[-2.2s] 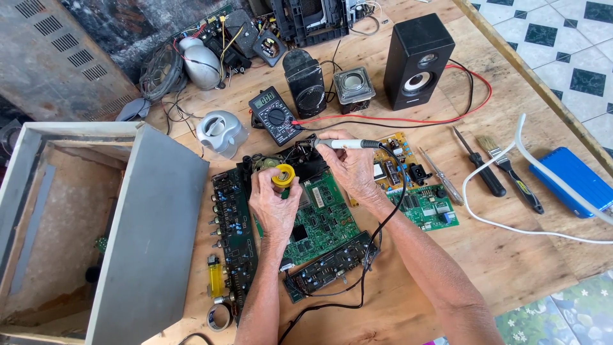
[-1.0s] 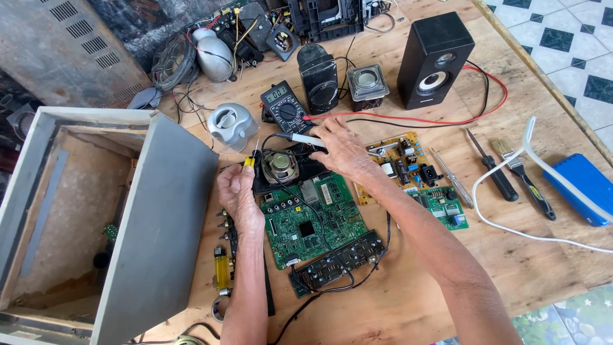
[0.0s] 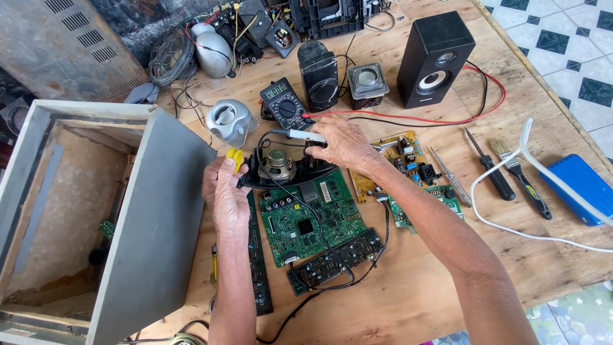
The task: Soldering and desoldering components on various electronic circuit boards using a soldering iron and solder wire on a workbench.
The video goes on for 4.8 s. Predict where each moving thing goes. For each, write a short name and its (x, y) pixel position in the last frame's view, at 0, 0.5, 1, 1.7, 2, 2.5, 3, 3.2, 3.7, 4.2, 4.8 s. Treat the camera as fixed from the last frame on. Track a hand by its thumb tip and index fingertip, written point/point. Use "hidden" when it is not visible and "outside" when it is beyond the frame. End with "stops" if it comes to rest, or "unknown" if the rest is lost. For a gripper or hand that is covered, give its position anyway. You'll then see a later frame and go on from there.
white and grey soldering iron: (312, 136) (316, 142) (324, 138) (394, 171) (393, 173) (393, 171) (398, 154) (396, 154) (395, 157) (392, 157) (389, 156)
yellow solder wire spool: (235, 159) (238, 162) (240, 165) (265, 172) (304, 179) (312, 179) (312, 179) (310, 179) (318, 181) (322, 183) (324, 183)
left hand: (231, 159)/(225, 158) (234, 164)/(228, 164) (239, 169)/(231, 169) (274, 174)/(257, 166) (317, 188)/(302, 175) (319, 188)/(308, 174) (320, 186)/(305, 171) (319, 185)/(303, 171) (329, 187)/(309, 174) (332, 188)/(313, 175) (336, 187)/(315, 174)
right hand: (309, 150)/(313, 139) (311, 163)/(317, 148) (312, 149)/(318, 142) (361, 162)/(370, 155) (360, 167)/(363, 156) (360, 168)/(363, 150) (366, 149)/(366, 141) (364, 150)/(363, 142) (362, 152)/(363, 143) (359, 154)/(361, 144) (357, 155)/(359, 146)

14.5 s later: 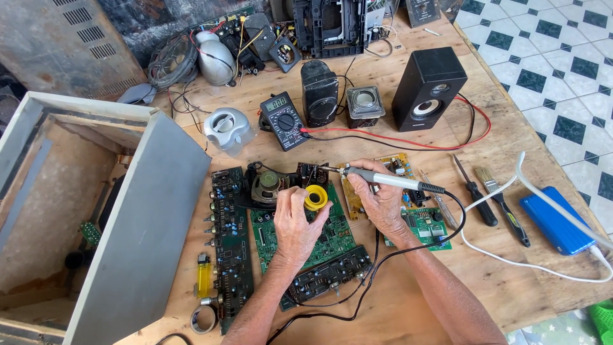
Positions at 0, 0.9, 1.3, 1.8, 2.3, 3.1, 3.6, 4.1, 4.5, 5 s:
white and grey soldering iron: (382, 178) (380, 178) (381, 178) (388, 177) (386, 177) (384, 177) (383, 178) (390, 192) (298, 155) (291, 165)
yellow solder wire spool: (314, 197) (315, 198) (315, 199) (318, 202) (320, 203) (319, 200) (319, 200) (301, 197) (247, 193) (239, 197)
left hand: (327, 200)/(308, 195) (329, 201)/(306, 195) (328, 201)/(307, 195) (328, 203)/(308, 197) (331, 205)/(312, 196) (332, 204)/(309, 194) (331, 204)/(308, 194) (309, 199)/(288, 189) (249, 190)/(228, 192) (241, 195)/(224, 198)
right hand: (351, 172)/(353, 164) (349, 173)/(351, 163) (350, 172)/(352, 162) (355, 171)/(357, 165) (353, 170)/(355, 165) (351, 171)/(352, 166) (351, 172)/(351, 166) (357, 177)/(356, 171) (302, 165)/(308, 158) (306, 180)/(304, 170)

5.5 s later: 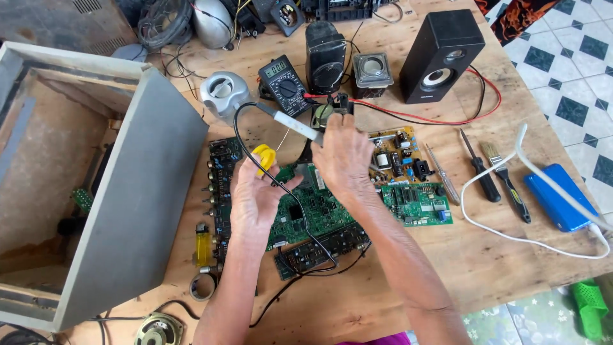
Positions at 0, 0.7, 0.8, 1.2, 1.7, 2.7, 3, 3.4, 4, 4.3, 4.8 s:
white and grey soldering iron: (303, 128) (269, 124) (288, 113) (287, 134) (268, 137) (347, 152) (354, 143) (355, 141) (350, 142) stops
yellow solder wire spool: (262, 158) (233, 150) (236, 152) (266, 162) (261, 155) (277, 187) (272, 185) stops
black speaker panel with small circuit board: (328, 129) (299, 137) (295, 142) (293, 150) stops
left hand: (254, 155)/(261, 153) (230, 148)/(229, 150) (233, 149)/(226, 153) (266, 164)/(250, 163) (261, 158)/(246, 157) (289, 192)/(266, 178) (286, 192)/(262, 176) stops
right hand: (315, 144)/(332, 130) (272, 139)/(280, 140) (288, 135)/(291, 132) (290, 144)/(282, 127) (274, 149)/(282, 139) (311, 158)/(317, 141) (319, 146)/(323, 138) (323, 142)/(325, 136) (318, 143)/(321, 136) stops

